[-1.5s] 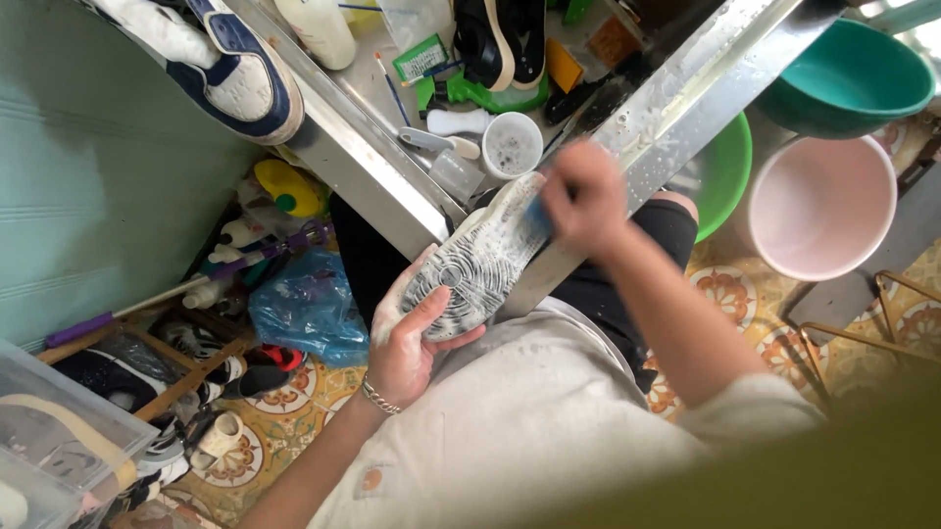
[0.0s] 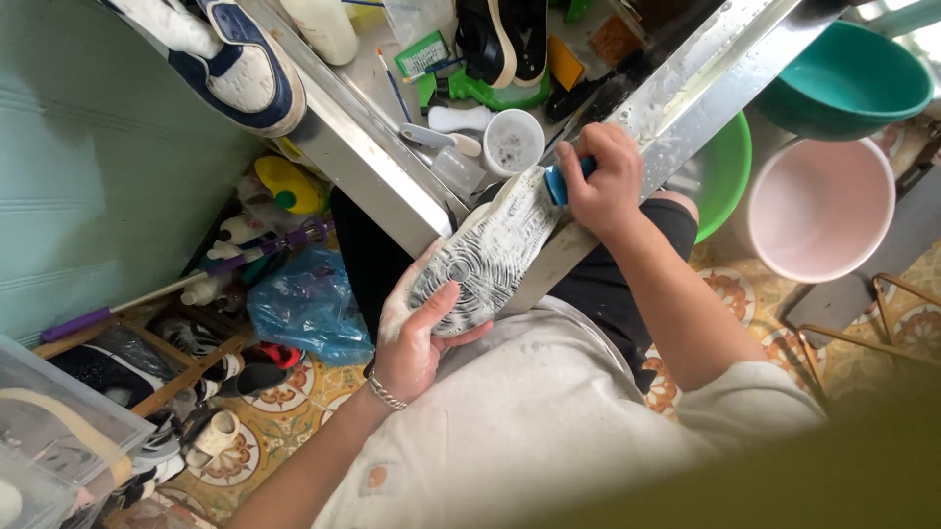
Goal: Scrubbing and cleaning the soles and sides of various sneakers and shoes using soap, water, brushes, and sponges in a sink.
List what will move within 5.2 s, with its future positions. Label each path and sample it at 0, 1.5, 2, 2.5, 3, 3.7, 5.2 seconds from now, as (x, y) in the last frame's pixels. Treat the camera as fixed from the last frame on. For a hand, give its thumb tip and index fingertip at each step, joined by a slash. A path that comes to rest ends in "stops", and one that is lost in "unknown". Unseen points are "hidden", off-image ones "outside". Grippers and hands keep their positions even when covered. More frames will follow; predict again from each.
black and white sneaker: (485, 257) (490, 257) (488, 246) (487, 245) (490, 254) (490, 253) (471, 240)
blue scrub brush: (563, 179) (594, 145) (544, 215) (527, 256) (533, 234) (537, 243) (539, 216)
left hand: (458, 282)/(439, 242) (468, 315)/(458, 250) (500, 307)/(482, 254) (492, 301)/(485, 251) (492, 307)/(480, 248) (495, 311)/(488, 257) (450, 281)/(450, 234)
right hand: (551, 161)/(569, 186) (595, 111)/(614, 144) (542, 175)/(567, 200) (536, 191)/(555, 221) (528, 200)/(551, 225) (532, 197)/(558, 222) (539, 177)/(561, 200)

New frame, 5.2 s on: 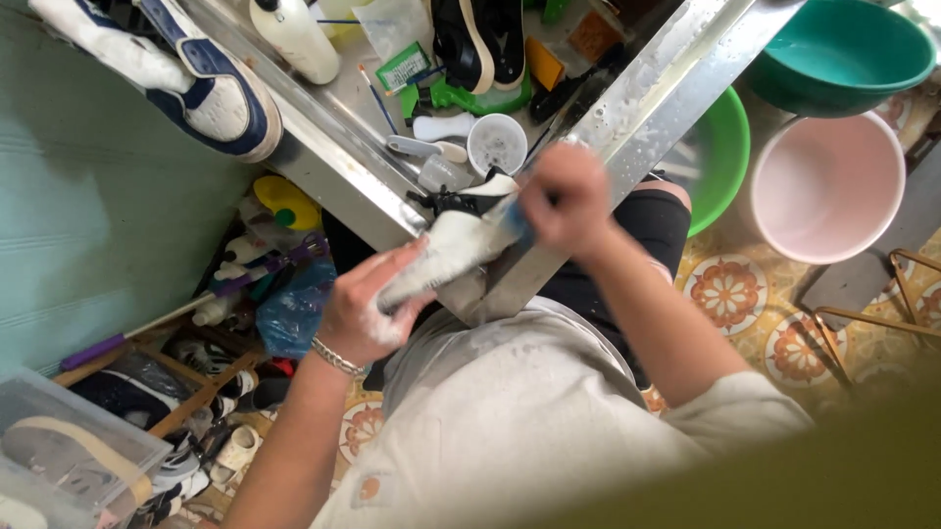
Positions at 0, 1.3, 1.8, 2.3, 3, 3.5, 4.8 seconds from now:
black and white sneaker: (453, 247) (452, 225) (453, 223) (455, 224) (447, 221) (497, 186) (483, 208)
blue scrub brush: (520, 217) (590, 227) (597, 215) (594, 226) (535, 285) (556, 235) (543, 235)
left hand: (435, 289)/(431, 243) (532, 253)/(534, 204) (540, 240)/(540, 207) (545, 231)/(543, 206) (536, 239)/(541, 208) (532, 232)/(508, 167) (509, 267)/(497, 210)
right hand: (517, 179)/(542, 200) (586, 192)/(595, 230) (596, 178)/(601, 224) (588, 187)/(603, 225) (565, 210)/(572, 249) (557, 194)/(559, 231) (535, 203)/(555, 233)

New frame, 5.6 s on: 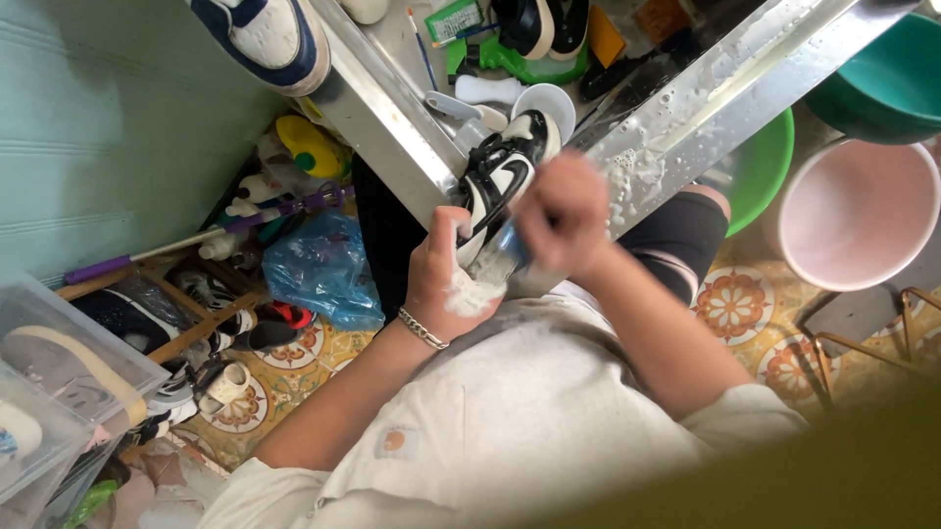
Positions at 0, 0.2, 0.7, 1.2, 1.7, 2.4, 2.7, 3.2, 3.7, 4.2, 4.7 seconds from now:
black and white sneaker: (503, 184) (502, 180) (507, 189) (489, 231) (461, 260) (440, 245) (438, 249) (437, 255) (475, 238) (475, 227) (471, 237)
blue scrub brush: (513, 240) (499, 275) (540, 198) (538, 211) (504, 274) (521, 189) (521, 189) (490, 250) (551, 194) (497, 273) (543, 184)
left hand: (493, 268)/(467, 245) (494, 259)/(473, 236) (509, 264)/(485, 229) (473, 301)/(443, 270) (441, 307)/(406, 300) (417, 306)/(370, 286) (419, 307)/(367, 285) (432, 300)/(386, 290) (460, 298)/(422, 292) (458, 300)/(425, 295) (447, 292)/(413, 293)
right hand: (517, 194)/(542, 221) (499, 217)/(519, 240) (530, 179)/(541, 207) (541, 171)/(551, 196) (516, 200)/(529, 230) (513, 153)/(541, 175) (512, 156)/(537, 174) (482, 209)/(513, 228) (542, 164)/(564, 194) (506, 213)/(525, 241) (535, 163)/(552, 194)

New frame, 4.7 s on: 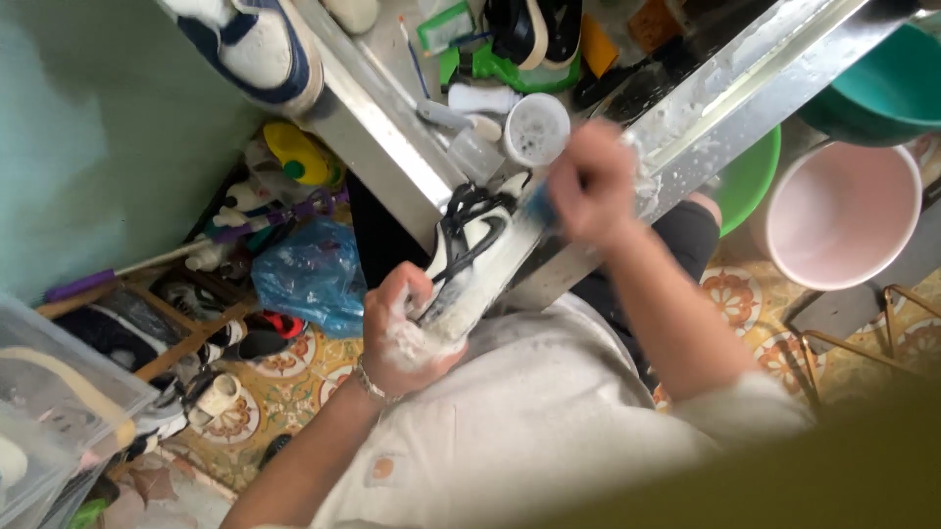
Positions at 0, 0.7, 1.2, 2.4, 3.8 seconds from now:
black and white sneaker: (473, 257) (486, 234) (470, 235) (571, 208) (530, 226)
blue scrub brush: (544, 203) (553, 170) (571, 241) (676, 188) (584, 211)
left hand: (449, 313)/(415, 316) (428, 269)/(452, 201) (551, 256)/(579, 224) (615, 272)/(619, 254) (544, 285)/(528, 269)
right hand: (536, 182)/(553, 211) (569, 132)/(572, 169) (602, 205)/(602, 240) (742, 155)/(730, 193) (611, 184)/(626, 217)

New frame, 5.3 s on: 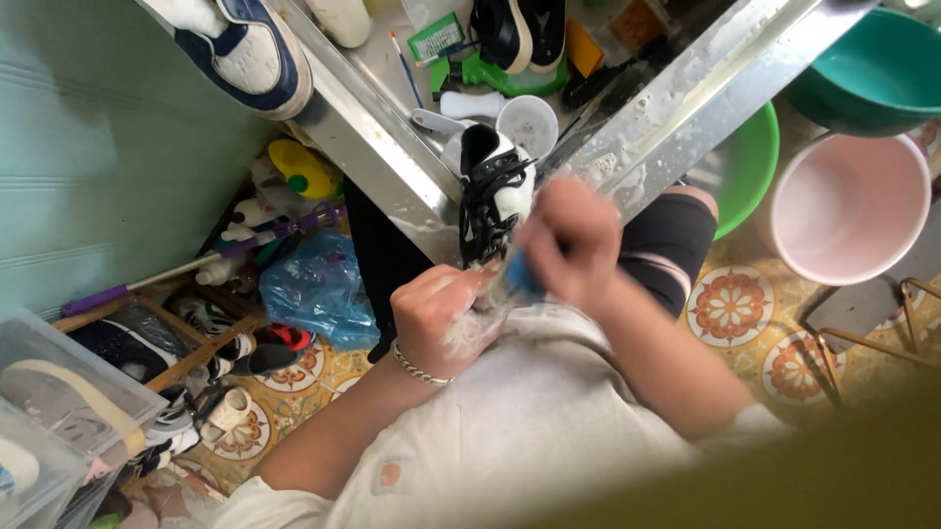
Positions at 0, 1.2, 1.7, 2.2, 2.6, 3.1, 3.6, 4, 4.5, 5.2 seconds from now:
black and white sneaker: (493, 206) (505, 141) (468, 231) (428, 164) (390, 141) (403, 143) (414, 132) (433, 139) (446, 154) (494, 184)
blue scrub brush: (520, 273) (560, 89) stops
white brush with grey handle: (443, 123) (443, 123) (443, 123) (443, 123) (443, 123) (479, 125) (513, 126) (539, 127) (539, 117) (545, 170)
left hand: (514, 278)/(488, 284) (436, 228)/(460, 185) (443, 272)/(432, 276) (386, 190)/(395, 195) (345, 152)/(374, 150) (400, 158)/(400, 157) (410, 127)/(415, 172) (449, 132)/(434, 153) (463, 143)/(436, 177) (509, 190)/(483, 202)
right hand: (516, 231)/(537, 259) (517, 238)/(521, 205) (545, 248)/(512, 232) (556, 13)/(578, 27) (479, 110)/(496, 100) (421, 144)/(418, 137) (474, 90)/(460, 69) (549, 148)/(543, 129) (539, 138)/(547, 117) (538, 177)/(547, 170)

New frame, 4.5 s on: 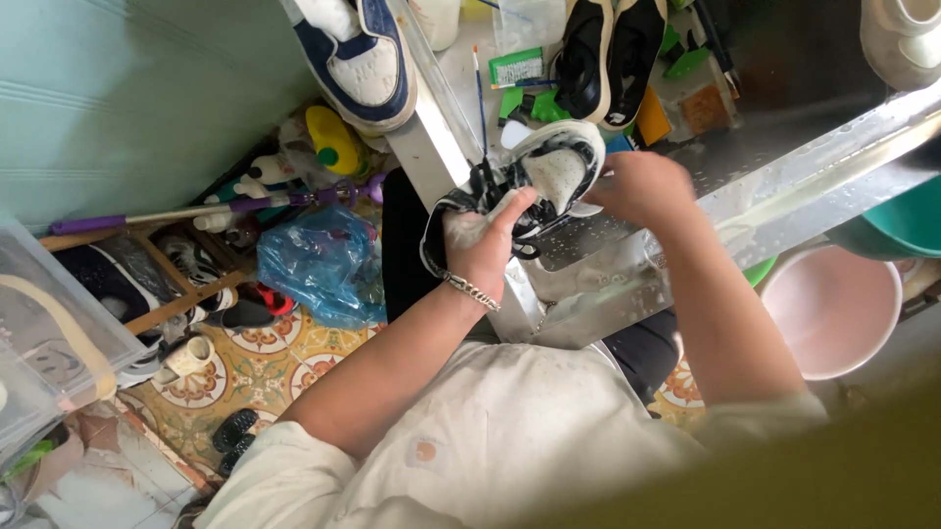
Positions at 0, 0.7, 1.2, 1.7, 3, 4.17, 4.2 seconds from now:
black and white sneaker: (512, 198) (544, 233) (537, 231) (541, 233) (536, 232) (544, 223) (545, 223)
white brush with grey handle: (600, 179) (622, 253) (646, 235) (659, 228) (662, 226) (610, 267) (606, 274)
left hand: (537, 197)/(491, 213) (560, 245)/(526, 245) (559, 247)/(522, 242) (582, 246)/(552, 239) (571, 254)/(541, 241) stops
right hand: (593, 197)/(603, 178) (601, 250)/(613, 247) (615, 236)/(624, 242) (624, 231)/(636, 237) (623, 229)/(639, 229) (611, 250)/(619, 261) (598, 257)/(606, 266)

